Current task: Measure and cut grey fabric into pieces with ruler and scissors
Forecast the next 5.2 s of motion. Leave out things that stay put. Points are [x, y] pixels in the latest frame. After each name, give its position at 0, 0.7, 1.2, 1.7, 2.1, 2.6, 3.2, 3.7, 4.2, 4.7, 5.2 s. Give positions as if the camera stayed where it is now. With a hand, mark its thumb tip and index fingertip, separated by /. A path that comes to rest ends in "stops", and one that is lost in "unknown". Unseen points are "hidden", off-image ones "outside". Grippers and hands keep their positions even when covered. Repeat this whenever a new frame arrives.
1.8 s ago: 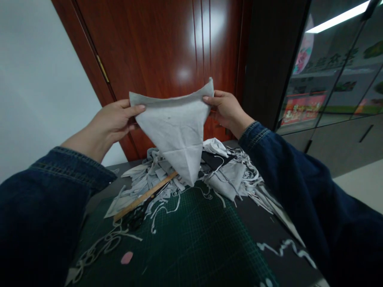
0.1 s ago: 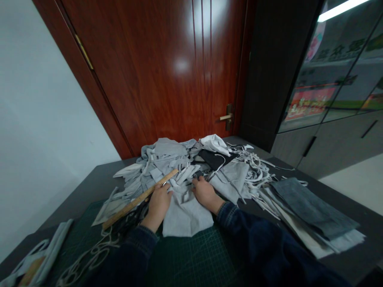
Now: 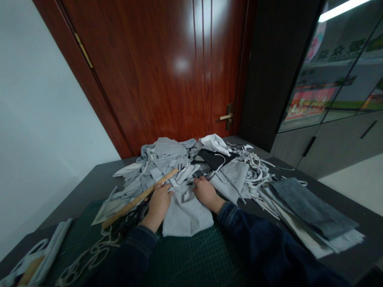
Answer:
large light grey fabric piece: [184, 214] [181, 210] [179, 208] [185, 210] [185, 212] [183, 193] [183, 199] [193, 195] [210, 210] [215, 199] [218, 214]
left hand: [171, 192]/[173, 190] [163, 181]/[160, 184] [159, 182]/[155, 182] [159, 196]/[166, 198] [158, 204]/[162, 204] [150, 186]/[142, 194] [149, 195]/[138, 202] [150, 199]/[146, 200] [177, 227]/[180, 224] [183, 202]/[181, 201] [199, 207]/[197, 205]
right hand: [195, 189]/[193, 186] [195, 187]/[197, 186] [199, 191]/[201, 186] [208, 187]/[203, 189] [212, 189]/[204, 193] [207, 172]/[215, 176] [208, 170]/[218, 172] [210, 167]/[220, 169] [213, 172]/[225, 173] [228, 162]/[242, 165] [215, 177]/[229, 178]

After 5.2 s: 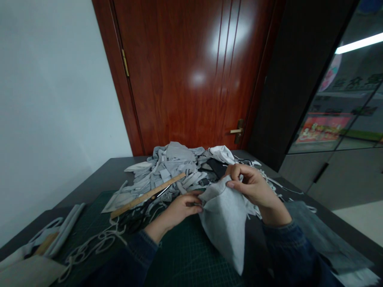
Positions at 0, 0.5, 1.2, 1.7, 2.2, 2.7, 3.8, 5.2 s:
large light grey fabric piece: [224, 219] [220, 199] [212, 198] [206, 196] [197, 195] [195, 197] [189, 222] [191, 222]
left hand: [205, 211]/[202, 210] [190, 196]/[183, 195] [181, 193]/[168, 198] [171, 196]/[166, 195] [164, 186]/[158, 190] [162, 182]/[160, 178] [166, 195]/[167, 194] [194, 225]/[209, 214]
right hand: [227, 183]/[239, 186] [241, 167]/[251, 171] [238, 170]/[246, 173] [233, 173]/[239, 173] [230, 180]/[235, 181] [230, 178]/[238, 182] unknown

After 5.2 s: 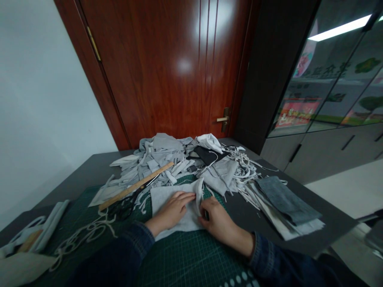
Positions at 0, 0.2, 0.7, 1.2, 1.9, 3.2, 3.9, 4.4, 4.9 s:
large light grey fabric piece: [180, 206] [179, 207] [181, 207] [182, 208] [179, 206] [180, 209] [179, 210] [179, 208] [175, 188]
left hand: [183, 208]/[197, 197] [183, 209]/[198, 197] [183, 211]/[199, 199] [184, 210]/[200, 199] [183, 212]/[197, 198] [158, 238]/[155, 227] [149, 246]/[158, 239] [140, 238]/[149, 239] [143, 181]/[143, 182]
right hand: [201, 219]/[202, 216] [204, 217]/[203, 211] [214, 222]/[208, 224] [215, 221]/[211, 220] [192, 215]/[187, 213] [186, 221]/[168, 223] [187, 222]/[168, 223] [193, 249]/[179, 221] [205, 184]/[207, 188]

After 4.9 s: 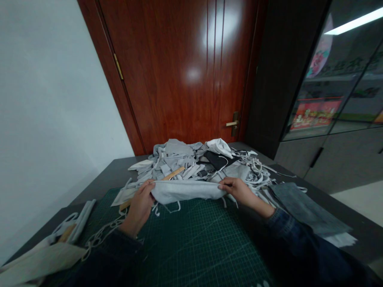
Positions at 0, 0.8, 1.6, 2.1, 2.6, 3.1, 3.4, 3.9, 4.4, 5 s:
large light grey fabric piece: [187, 191] [186, 189] [186, 184] [197, 198] [187, 199] [176, 183] [181, 184] [250, 184] [288, 199] [301, 210]
left hand: [158, 184]/[158, 185] [185, 167]/[186, 167] [174, 160]/[171, 159] [176, 172]/[180, 168] [183, 169]/[182, 173] [171, 161]/[171, 164] [171, 161]/[169, 165] [245, 165]/[243, 159] [281, 180]/[288, 180] [305, 201]/[302, 188]
right hand: [216, 188]/[218, 193] [188, 169]/[188, 167] [195, 166]/[208, 170] [200, 166]/[203, 164] [187, 180]/[190, 175] [191, 188]/[190, 182] [196, 178]/[200, 177] [277, 182]/[270, 179] [318, 214]/[312, 198] [286, 214]/[294, 200]

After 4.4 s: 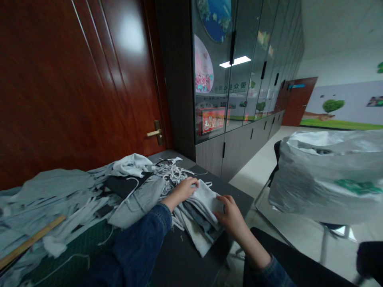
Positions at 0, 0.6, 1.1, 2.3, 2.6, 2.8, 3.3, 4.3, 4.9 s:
large light grey fabric piece: [206, 202] [214, 207] [206, 201] stops
left hand: [194, 189]/[199, 187] [210, 203]/[210, 190] [204, 211]/[206, 193] outside outside outside outside outside unknown
right hand: [217, 213]/[214, 198] [198, 226]/[205, 204] [199, 223]/[210, 203] outside [47, 282]/outside [27, 267]/[37, 249] [22, 259]/[39, 254] [77, 239]/[76, 222] [26, 252]/[44, 229]

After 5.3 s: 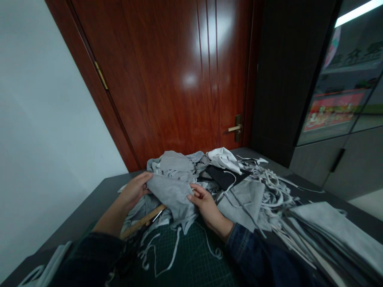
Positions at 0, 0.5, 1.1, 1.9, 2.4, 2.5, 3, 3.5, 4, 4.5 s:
rectangular grey fabric piece: [175, 197] [191, 215] [189, 212] [187, 209] [165, 207] [168, 214] [193, 265] [193, 268] [193, 268] [207, 285]
right hand: [187, 198]/[187, 189] [183, 207]/[177, 192] [190, 197]/[192, 193] [200, 194]/[196, 191] [205, 189]/[210, 184] [206, 190]/[209, 186] [222, 226]/[219, 220] [219, 256]/[201, 241] outside/[212, 253] [200, 259]/[189, 226]

